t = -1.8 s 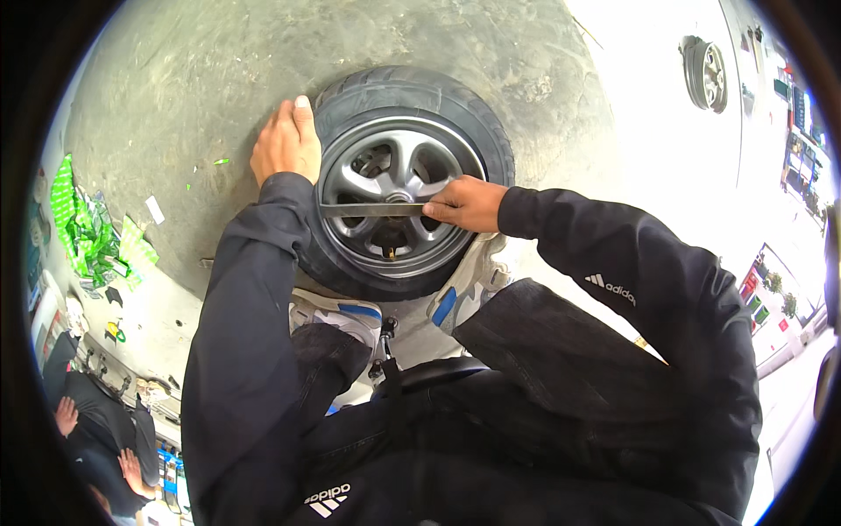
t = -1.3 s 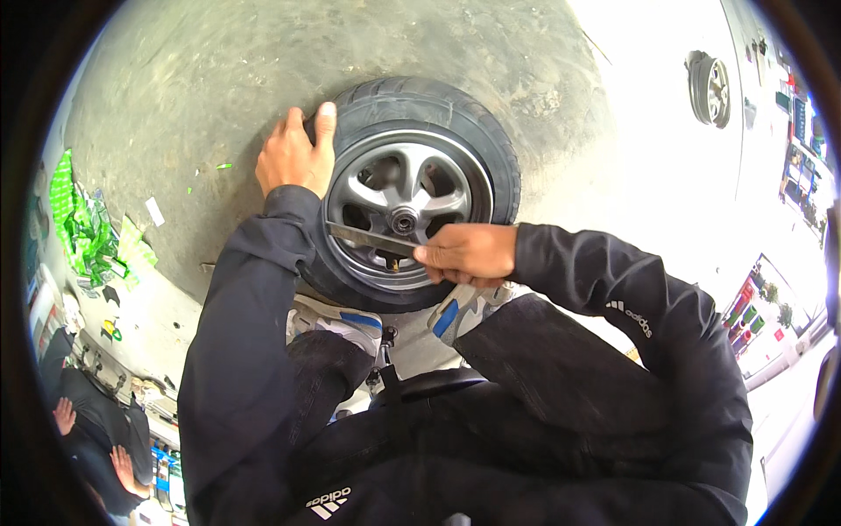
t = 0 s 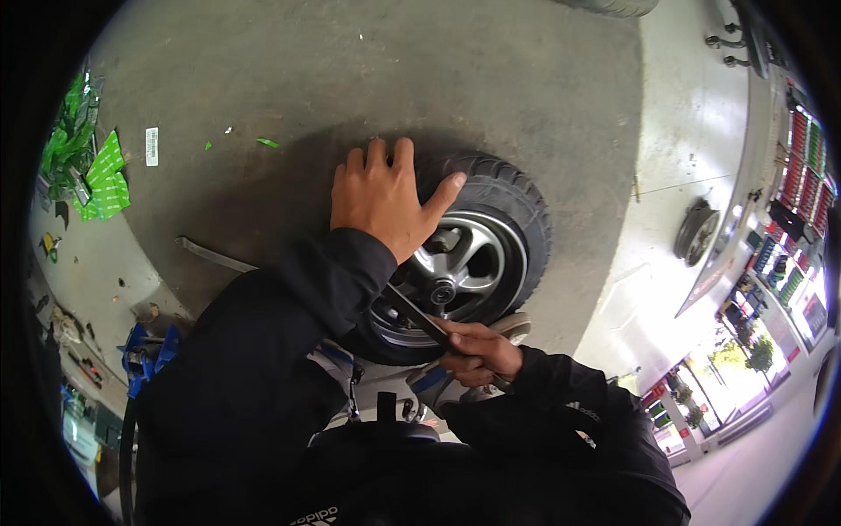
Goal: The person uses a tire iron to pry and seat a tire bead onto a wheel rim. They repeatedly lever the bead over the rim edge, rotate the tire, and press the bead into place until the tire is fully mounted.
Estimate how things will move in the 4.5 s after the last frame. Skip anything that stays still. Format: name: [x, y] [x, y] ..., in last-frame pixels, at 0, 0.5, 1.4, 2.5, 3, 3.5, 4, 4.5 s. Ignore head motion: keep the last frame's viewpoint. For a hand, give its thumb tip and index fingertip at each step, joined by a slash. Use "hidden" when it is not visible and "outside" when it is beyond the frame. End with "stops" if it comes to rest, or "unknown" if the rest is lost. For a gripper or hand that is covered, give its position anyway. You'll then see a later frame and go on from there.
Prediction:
curved steel tire iron: [436, 331] [443, 305] [406, 335] [405, 350] [395, 340] [374, 332] [350, 321] [349, 318]
left hand: [448, 177]/[394, 154] [421, 156]/[386, 154] [427, 163]/[390, 158] [434, 160]/[389, 156] [436, 152]/[390, 148] [432, 151]/[388, 149] [430, 137]/[386, 143] [435, 143]/[390, 147]
right hand: [452, 333]/[417, 319] [465, 312]/[431, 294] [417, 332]/[383, 316] [396, 363]/[383, 309] [379, 348]/[374, 296] [364, 329]/[359, 288] [351, 313]/[352, 283] [347, 307]/[354, 282]

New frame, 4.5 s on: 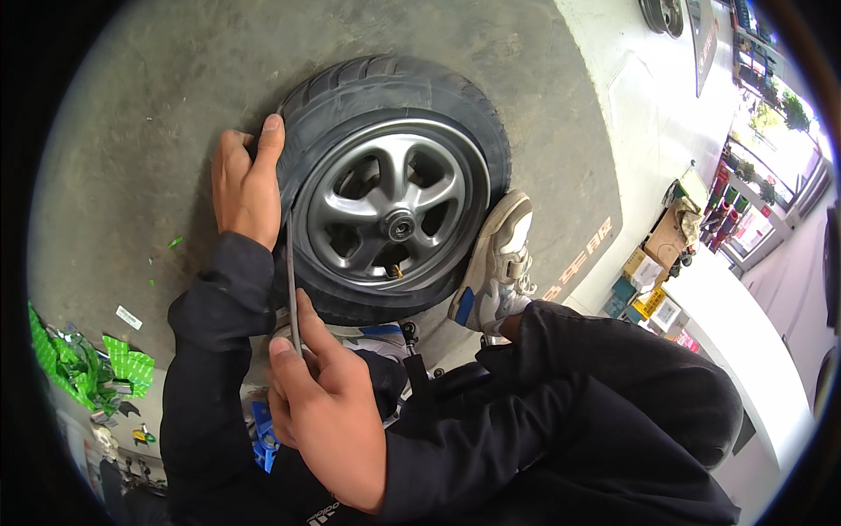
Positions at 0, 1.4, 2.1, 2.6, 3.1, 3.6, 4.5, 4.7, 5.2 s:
curved steel tire iron: [296, 335] [384, 261] [369, 266] [337, 266] [291, 281] [285, 276] [300, 264] [348, 230] [350, 224]
left hand: [269, 115]/[256, 147] [323, 66]/[286, 84] [294, 81]/[280, 105] [282, 97]/[280, 108] [272, 100]/[277, 108] [270, 102]/[278, 107] [314, 76]/[287, 97] [324, 70]/[286, 87] [325, 66]/[285, 80]
right hand: [270, 337]/[290, 294] [391, 262]/[373, 288] [360, 272]/[349, 269] [323, 277]/[312, 283] [268, 291]/[260, 258] [263, 283]/[258, 251] [287, 274]/[268, 261] [337, 246]/[337, 245] [355, 237]/[350, 258]

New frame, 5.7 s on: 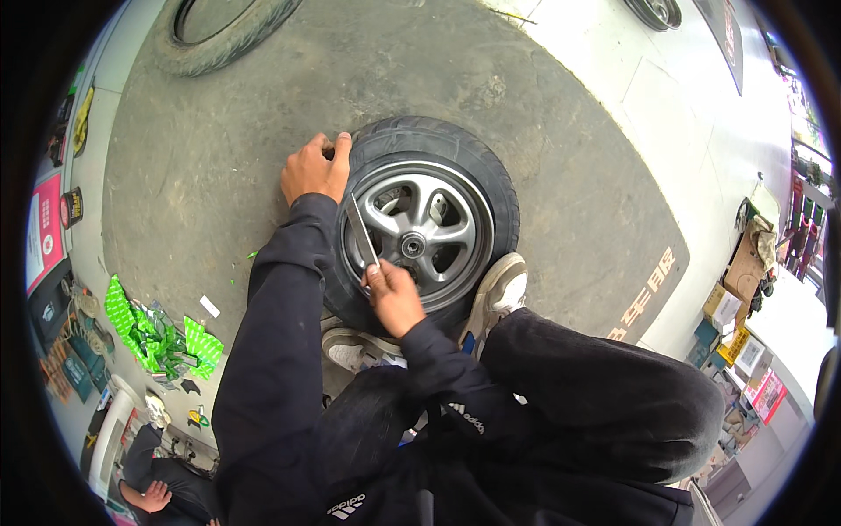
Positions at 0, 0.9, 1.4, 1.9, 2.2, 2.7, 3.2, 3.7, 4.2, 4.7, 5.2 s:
curved steel tire iron: [369, 258] [302, 244] [274, 222] [278, 222] [298, 194] [266, 179] [268, 182] [259, 208] [257, 217] [259, 209] [254, 207]
flat steel tire iron: hidden hidden hidden hidden hidden [311, 323] [398, 352] [441, 224] [447, 229] [592, 271] [502, 229]
left hand: [344, 136]/[329, 152] [319, 142]/[331, 147] [308, 204]/[292, 214] [327, 210]/[315, 191] [340, 189]/[325, 162] [325, 184]/[315, 158] [321, 187]/[311, 162] stops
right hand: [368, 264]/[364, 283] [283, 224]/[315, 213] [263, 191]/[272, 185] [267, 199]/[271, 203] [333, 278]/[332, 274] [328, 318]/[330, 307] [424, 342]/[413, 325] [461, 226]/[471, 228] [472, 227]/[478, 226] [583, 285]/[552, 290] [506, 250]/[518, 251]

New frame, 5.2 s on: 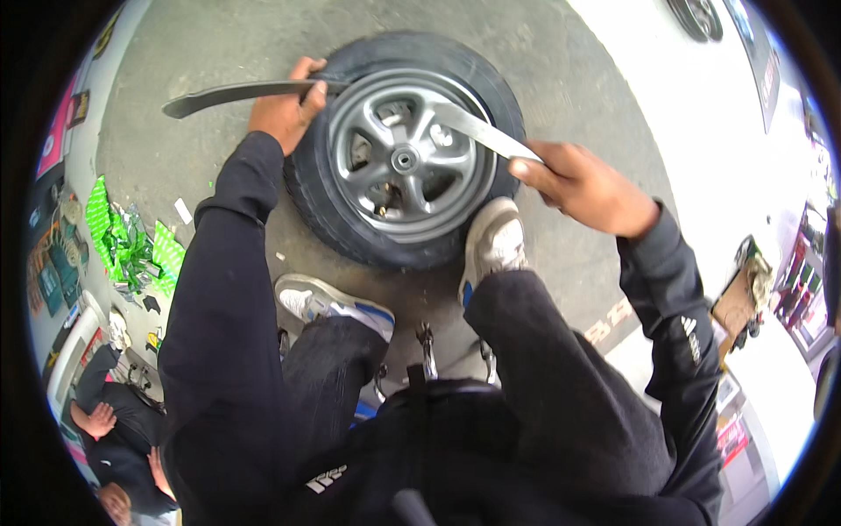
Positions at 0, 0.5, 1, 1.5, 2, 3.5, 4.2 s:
black tire on silver rim: [405, 154] [415, 151] [414, 148] [406, 146] [386, 138] [390, 140] [416, 143]
curved steel tire iron: [255, 89] [256, 96] [256, 104] [268, 122] [345, 142] [302, 179] [280, 109]
flat steel tire iron: [515, 151] [485, 209] [448, 193] [433, 202] [454, 212] [410, 282] [445, 193]
left hand: [330, 84]/[323, 65] [333, 66]/[323, 60] [335, 68]/[337, 52] [342, 77]/[343, 52] [357, 83]/[352, 55] [350, 92]/[354, 56] [355, 72]/[364, 48]
right hand: [515, 173]/[527, 186] [487, 218]/[494, 219] [407, 217]/[432, 204] [437, 198]/[447, 215] [453, 219]/[446, 243] [397, 293]/[402, 267] [462, 179]/[474, 179]

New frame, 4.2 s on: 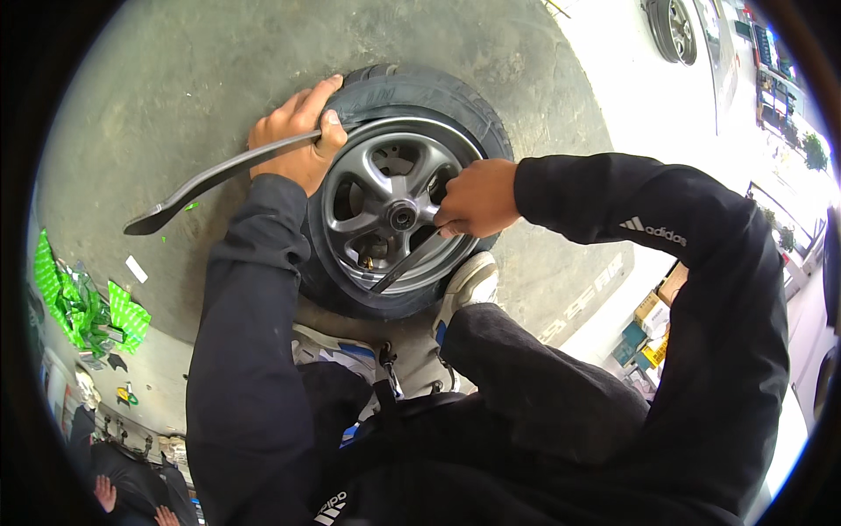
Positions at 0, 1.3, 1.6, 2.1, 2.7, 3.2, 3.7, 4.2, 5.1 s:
black tire on silver rim: [402, 200] [405, 203] [415, 207] [419, 203] [411, 197] [409, 197] [421, 208] [420, 203] [410, 205]
curved steel tire iron: [239, 163] [388, 140] [402, 124] [321, 95] [318, 87] [316, 69] [279, 106] [345, 75] [339, 80]
flat steel tire iron: [427, 243] [397, 353] [396, 354] [398, 337] [396, 328] [373, 346] [367, 343] [434, 271] [423, 361]
left hand: [329, 115]/[337, 80] [388, 115]/[381, 79] [409, 101]/[388, 77] [380, 90]/[375, 61] [371, 83]/[370, 58] [376, 78]/[372, 53] [379, 91]/[380, 56] [403, 85]/[395, 59] [394, 89]/[383, 61]
right hand: [446, 231]/[454, 224] [406, 394]/[397, 336] [402, 396]/[399, 340] [405, 374]/[401, 329] [410, 363]/[400, 319] [366, 378]/[373, 337] [358, 380]/[369, 339] [454, 273]/[460, 259] [429, 387]/[423, 348]

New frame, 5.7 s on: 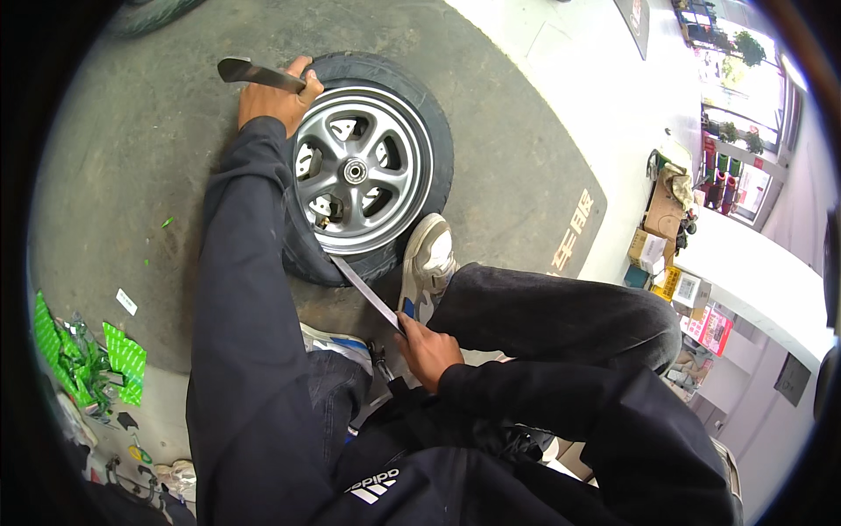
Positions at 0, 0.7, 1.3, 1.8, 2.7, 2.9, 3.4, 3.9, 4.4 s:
curved steel tire iron: [267, 76] [242, 62] [255, 73] [250, 87] [220, 114] [213, 113] [220, 103] [244, 97] hidden
flat steel tire iron: [394, 320] [406, 192] [398, 19] [520, 184] hidden hidden [490, 205] stops
left hand: [307, 74]/[303, 61] [304, 66]/[302, 55] [314, 72]/[315, 58] [304, 78]/[306, 63] [288, 89]/[293, 68] [292, 94]/[297, 73] [297, 71]/[294, 61] [304, 80]/[310, 62] [306, 94]/[289, 80]
right hand: [399, 340]/[402, 314] [425, 185]/[431, 168] [410, 28]/[437, 15] [532, 202]/[541, 213] [407, 95]/[412, 82] [408, 97]/[415, 84] [413, 89]/[422, 101] [429, 83]/[431, 66] [232, 80]/[237, 77]

